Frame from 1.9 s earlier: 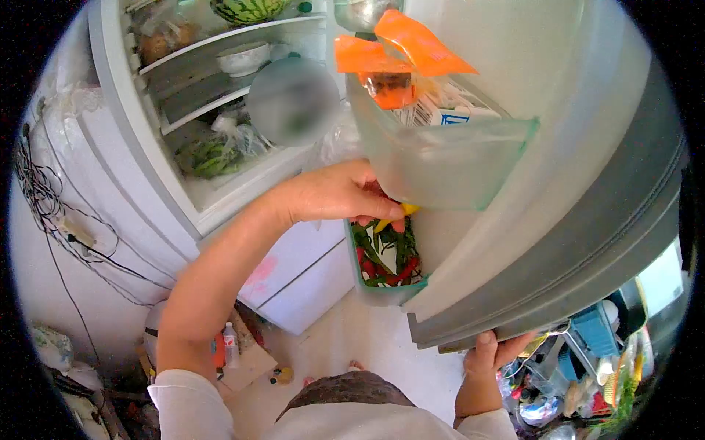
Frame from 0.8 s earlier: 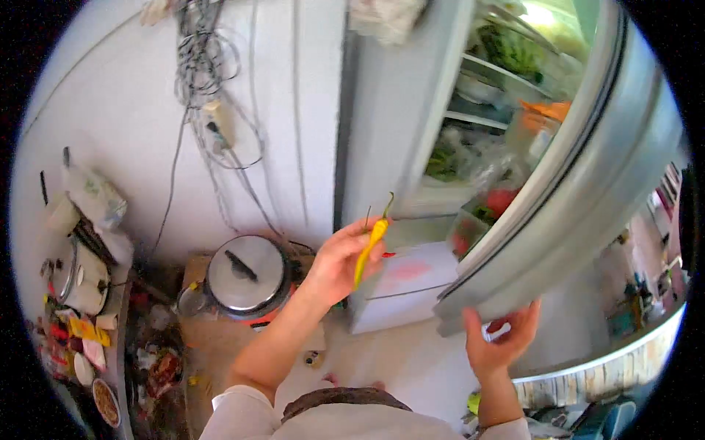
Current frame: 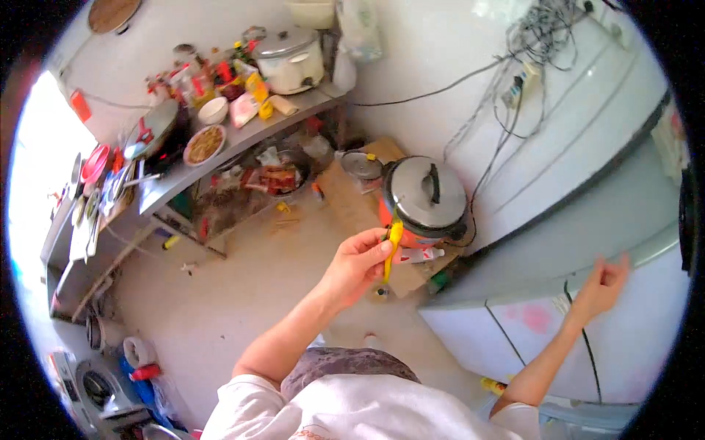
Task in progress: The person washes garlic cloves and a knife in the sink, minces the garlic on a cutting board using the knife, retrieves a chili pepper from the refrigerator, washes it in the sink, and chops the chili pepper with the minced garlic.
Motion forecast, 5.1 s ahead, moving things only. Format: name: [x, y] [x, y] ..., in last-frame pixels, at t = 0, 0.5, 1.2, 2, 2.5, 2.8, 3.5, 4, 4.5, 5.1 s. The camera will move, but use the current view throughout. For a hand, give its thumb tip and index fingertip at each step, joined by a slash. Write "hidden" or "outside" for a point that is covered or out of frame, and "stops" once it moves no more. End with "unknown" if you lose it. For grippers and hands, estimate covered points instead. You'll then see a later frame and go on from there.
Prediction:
yellow and red chili peppers: [392, 246] [157, 293] [82, 299] [54, 263] [56, 233] [56, 218] [60, 221] [63, 223] [63, 220] [60, 227]
chrome faucet lever: hidden hidden hidden [49, 202] [60, 192] [62, 188] stops
left hand: [391, 245]/[400, 238] [166, 326]/[175, 326] [80, 293]/[82, 288] [53, 258]/[53, 256] [55, 228]/[56, 226] [56, 211]/[57, 211] [67, 216]/[69, 216] [62, 218]/[64, 219] [63, 220]/[64, 220] [60, 227]/[60, 226]
right hand: [593, 258]/[609, 253] [163, 321]/[162, 318] [79, 272]/[77, 267] [64, 218]/[65, 217] [64, 197]/[66, 195] [67, 189]/[68, 188] [60, 214]/[64, 212] [61, 221]/[62, 219] [63, 218]/[63, 218] [60, 222]/[60, 223]

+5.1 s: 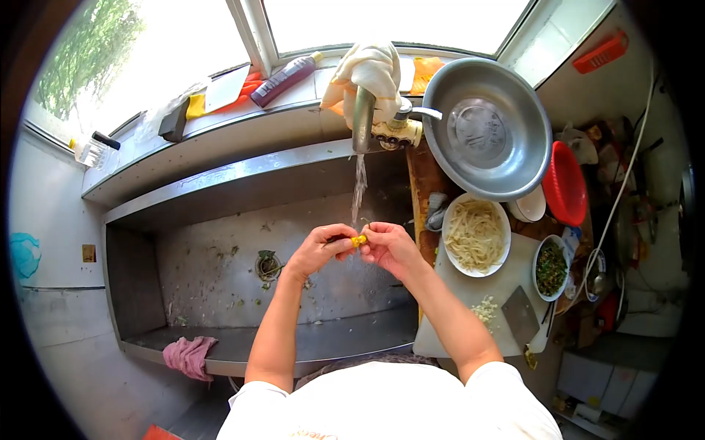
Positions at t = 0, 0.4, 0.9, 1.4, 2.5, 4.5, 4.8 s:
yellow and red chili peppers: [355, 242] [338, 233] [346, 234] [348, 223] [348, 237] [320, 274] [335, 272]
metal cleaver: [522, 320] [522, 320] [522, 320] [522, 320] [522, 320] [522, 320] [515, 306]
left hand: [352, 240]/[356, 238] [325, 211]/[345, 206] [336, 215]/[347, 213] [348, 215]/[350, 213] [356, 239]/[352, 238] [319, 277]/[317, 273] [338, 293]/[334, 291]
right hand: [367, 229]/[365, 233] [385, 229]/[388, 215] [350, 228]/[351, 225] [353, 221]/[354, 217] [361, 232]/[362, 234] [462, 252]/[458, 244] [528, 334]/[530, 322]

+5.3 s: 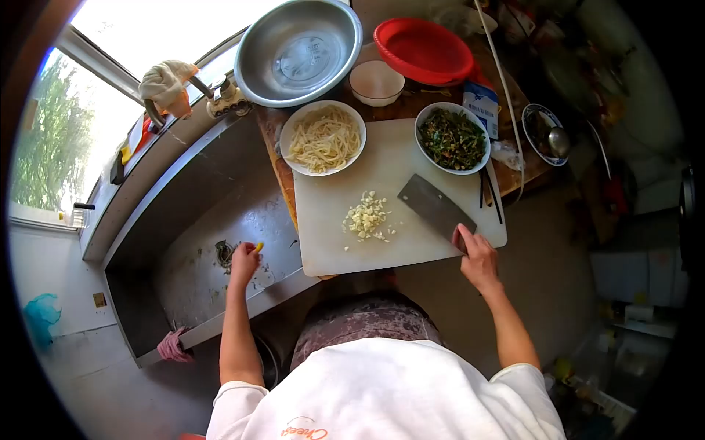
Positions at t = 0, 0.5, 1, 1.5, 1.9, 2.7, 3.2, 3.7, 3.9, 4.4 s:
yellow and red chili peppers: [257, 249] [300, 242] [327, 238] [330, 237] [328, 227] [327, 225] [326, 226] stops
metal cleaver: [437, 209] [364, 265] [374, 252] [371, 250] [361, 251] [350, 238] [343, 232] [339, 228] [348, 232] [349, 239]
left hand: [258, 248]/[256, 247] [298, 243]/[301, 236] [329, 239]/[331, 235] [325, 246]/[328, 241] [324, 247]/[328, 239] stops
right hand: [468, 249]/[464, 224] [390, 300]/[403, 307] [396, 293]/[395, 269] [399, 288]/[399, 269] [401, 285]/[392, 273] [380, 275]/[379, 260] [379, 261]/[372, 246] [375, 259]/[365, 236] [382, 262]/[374, 240] [378, 273]/[374, 248]

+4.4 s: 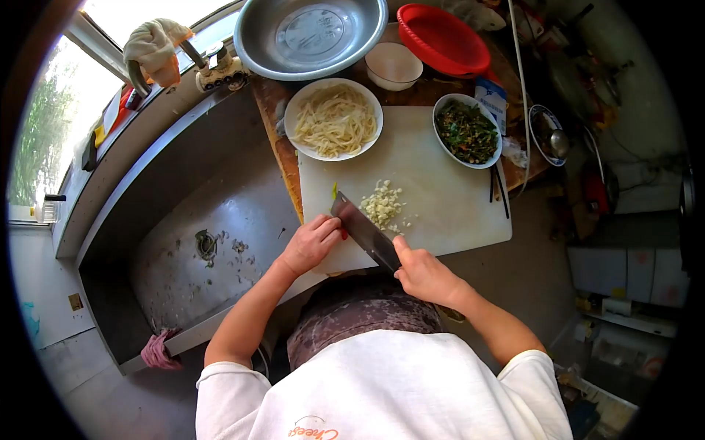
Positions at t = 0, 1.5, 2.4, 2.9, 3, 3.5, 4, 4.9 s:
yellow and red chili peppers: [339, 223] [355, 222] [359, 224] [360, 221] [359, 220] [359, 220] [358, 221] hidden
metal cleaver: [366, 232] [392, 237] [379, 233] [382, 232] [377, 231] stops
left hand: [333, 240]/[337, 234] [348, 233]/[356, 226] [356, 235]/[357, 231] stops
right hand: [403, 270]/[398, 243] [414, 281]/[423, 267] [412, 276]/[410, 261] [419, 276]/[417, 261] [415, 274]/[410, 260] [413, 274]/[409, 257] [411, 274]/[406, 252] [413, 275]/[407, 248]

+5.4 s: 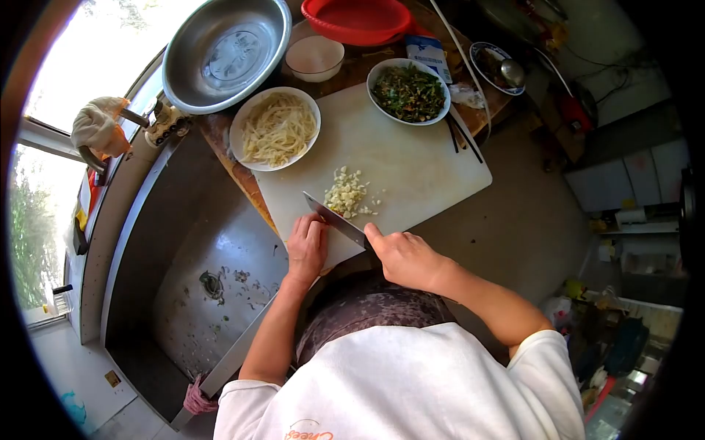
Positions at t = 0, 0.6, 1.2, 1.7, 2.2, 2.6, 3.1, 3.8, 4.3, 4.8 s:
metal cleaver: [337, 222] [333, 221] [327, 220] [329, 224] [325, 222] [325, 229] [325, 228] [322, 227] [319, 232] [331, 220]
left hand: [323, 228]/[323, 227] [320, 235]/[319, 231] [321, 238]/[320, 232] [321, 237]/[320, 233] [320, 239]/[320, 234] [317, 236]/[318, 233] [316, 239]/[317, 233] [315, 238]/[315, 237] [313, 240]/[312, 239] [318, 231]/[318, 228]
right hand: [389, 251]/[375, 227] [381, 253]/[368, 230] [377, 253]/[362, 231] [375, 257]/[365, 237] [373, 255]/[363, 237] [374, 259]/[362, 239] [374, 260]/[360, 236] [376, 259]/[363, 239] [375, 262]/[360, 240] [381, 249]/[367, 226]

